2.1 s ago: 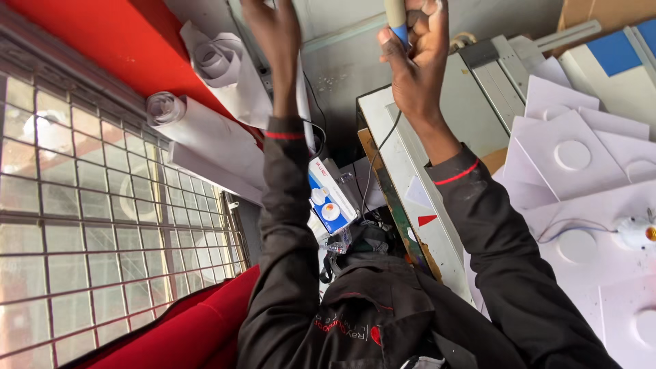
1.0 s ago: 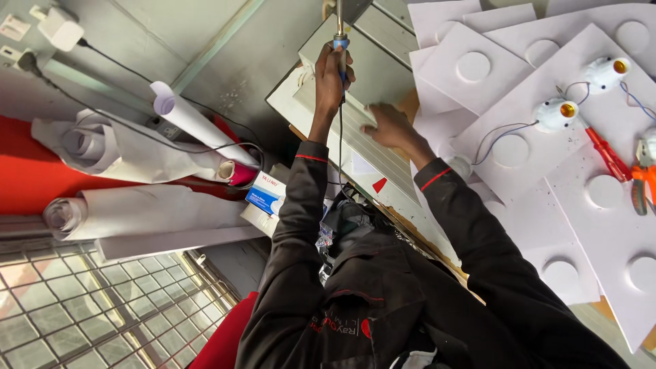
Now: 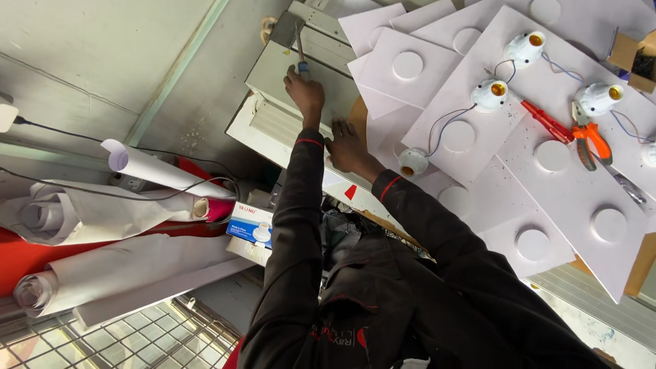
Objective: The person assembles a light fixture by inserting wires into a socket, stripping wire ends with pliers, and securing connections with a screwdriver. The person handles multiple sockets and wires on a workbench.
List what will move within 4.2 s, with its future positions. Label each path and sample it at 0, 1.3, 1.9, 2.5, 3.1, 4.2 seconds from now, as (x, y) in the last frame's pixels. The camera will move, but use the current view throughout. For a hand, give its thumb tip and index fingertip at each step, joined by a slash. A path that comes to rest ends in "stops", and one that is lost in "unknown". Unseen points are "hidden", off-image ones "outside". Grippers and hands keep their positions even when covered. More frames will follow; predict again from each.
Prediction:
blue-handled soldering iron: (303, 70) (305, 84) stops
white lamp socket: (412, 163) (407, 165) (399, 147) (403, 143) (423, 141) (504, 153)
left hand: (309, 88)/(293, 71) (420, 183)/(423, 158) (408, 156)/(408, 132) (425, 152)/(413, 136) (441, 156)/(431, 138) (537, 181)/(531, 140)
right hand: (327, 162)/(326, 142) (426, 154)/(424, 151) (444, 155)/(438, 155) (433, 149)/(428, 139) (452, 160)/(444, 151) (528, 177)/(538, 179)

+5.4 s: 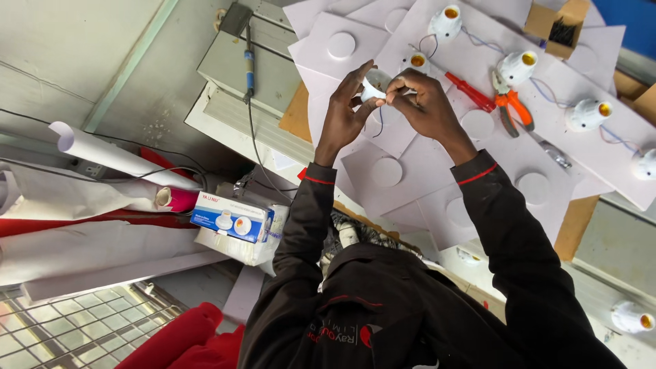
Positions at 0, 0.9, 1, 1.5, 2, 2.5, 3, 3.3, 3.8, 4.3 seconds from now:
white lamp socket: (375, 85) (410, 76) (407, 77) (383, 78) (358, 79) (383, 63) (398, 76) (420, 75) (439, 78) (423, 77)
red screwdriver: (464, 87) (464, 87) (464, 87) (454, 80) (455, 78) (421, 109) (455, 99) (477, 100) (446, 100) (475, 100)
left hand: (382, 96)/(373, 63) (419, 87)/(404, 50) (418, 89)/(403, 52) (396, 87)/(381, 65) (348, 68)/(346, 56) (387, 59)/(372, 41) (381, 58)/(394, 56) (414, 61)/(413, 53) (431, 72)/(429, 59) (408, 63)/(417, 55)
right hand: (389, 96)/(389, 96) (428, 82)/(425, 88) (425, 87)/(423, 88) (453, 83)/(447, 66) (466, 92)/(469, 74) (437, 133)/(431, 105) (469, 116)/(470, 98) (488, 122)/(495, 96) (460, 139)/(464, 107) (486, 124)/(485, 108)

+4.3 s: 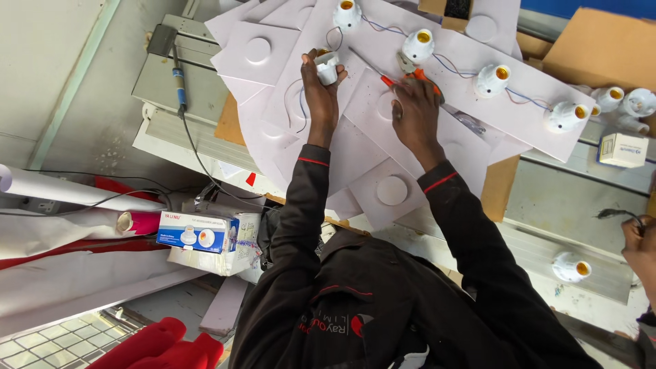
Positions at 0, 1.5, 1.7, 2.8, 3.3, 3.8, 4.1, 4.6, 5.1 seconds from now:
white lamp socket: (327, 69) (242, 86) (244, 85) (261, 81) (358, 93) (424, 116) (431, 113) (494, 107) (528, 117)
blue-handled soldering iron: hidden hidden hidden (513, 213) (513, 213) (600, 200) (614, 211) outside outside
left hand: (305, 58)/(320, 49) (234, 75)/(247, 66) (237, 76)/(248, 64) (252, 73)/(264, 64) (356, 91)/(360, 74) (407, 108)/(422, 97) (405, 107)/(439, 94) (479, 105)/(484, 84) (517, 130)/(516, 89)
right hand: (400, 104)/(395, 90) (256, 97)/(249, 101) (258, 96)/(254, 99) (271, 86)/(267, 72) (429, 125)/(425, 109) (554, 198)/(590, 183) (588, 208)/(601, 197) (579, 210)/(590, 189) (562, 212)/(577, 195)

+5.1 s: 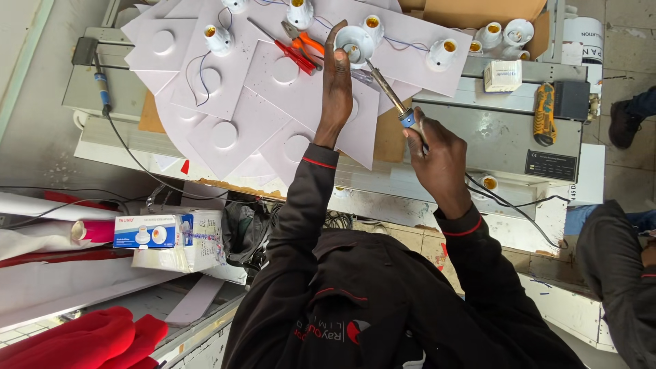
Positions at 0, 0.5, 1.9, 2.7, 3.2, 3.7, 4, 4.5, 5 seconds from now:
white lamp socket: (354, 46) (355, 45) (328, 32) (325, 41) (319, 55) (317, 60) (316, 60) (305, 61) (241, 84)
blue-handled soldering iron: (409, 119) (411, 117) (380, 83) (377, 106) (412, 90) (583, 61) (553, 97) hidden hidden
left hand: (337, 56)/(344, 25) (339, 53)/(345, 24) (306, 28)/(320, 10) (304, 39)/(316, 19) (291, 47)/(318, 40) (287, 51)/(310, 43) (289, 52)/(315, 47) (278, 53)/(302, 45) (220, 57)/(241, 80)
right hand: (407, 129)/(415, 111) (407, 127)/(413, 108) (399, 105)/(403, 83) (400, 122)/(396, 99) (437, 112)/(441, 87) (589, 99)/(604, 74) (558, 128)/(561, 120) (524, 98)/(529, 85) (246, 88)/(253, 84)

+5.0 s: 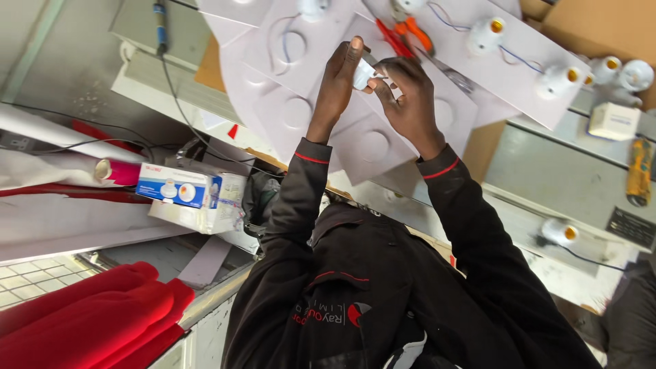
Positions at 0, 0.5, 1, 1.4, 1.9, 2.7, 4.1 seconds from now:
white lamp socket: (364, 74) (243, 39) (227, 43) (237, 71) (240, 68) (266, 43) (266, 69)
pair of thin blue and brown wires: (279, 37) (279, 37) (279, 37) (279, 39) (281, 33) (289, 25) (288, 27)
left hand: (358, 39)/(361, 68) (227, 19)/(247, 13) (207, 27)/(229, 27) (224, 51)/(241, 62) (222, 48)/(239, 53) (268, 44)/(271, 27) (273, 85)/(269, 52)
right hand: (371, 81)/(373, 75) (256, 38)/(259, 52) (271, 34)/(269, 31) (297, 73)/(281, 75) (283, 63)/(271, 69) (287, 45)/(289, 49) (280, 54)/(276, 49)

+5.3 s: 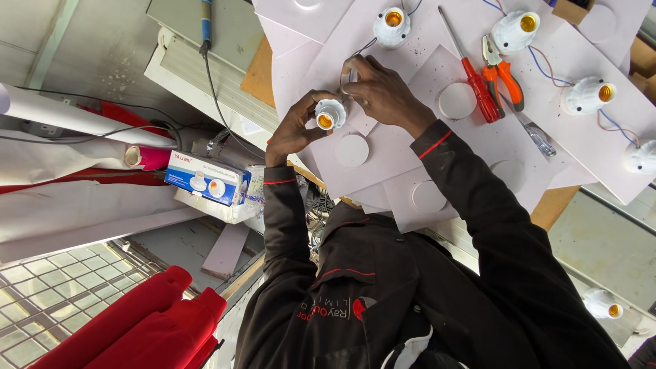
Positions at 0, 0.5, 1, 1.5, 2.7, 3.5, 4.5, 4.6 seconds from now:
white lamp socket: (329, 115) (326, 113) (339, 101) (342, 86) (344, 89) (346, 88) (349, 79) (349, 80)
pair of thin blue and brown wires: (356, 55) (353, 56) (354, 54) (356, 52) (358, 49) (358, 48) (366, 46) (365, 47)
left hand: (332, 131)/(336, 98) (331, 131)/(328, 97) (345, 118)/(339, 86) (349, 100)/(344, 74) (353, 100)/(344, 75) (353, 102)/(340, 72) (355, 92)/(339, 75) (356, 91)/(340, 76)
right hand: (356, 95)/(353, 96) (354, 91)/(342, 90) (357, 77)/(346, 78) (385, 73)/(368, 67) (368, 112)/(367, 112) (376, 76)/(355, 63) (373, 86)/(365, 95) (372, 84)/(363, 91)

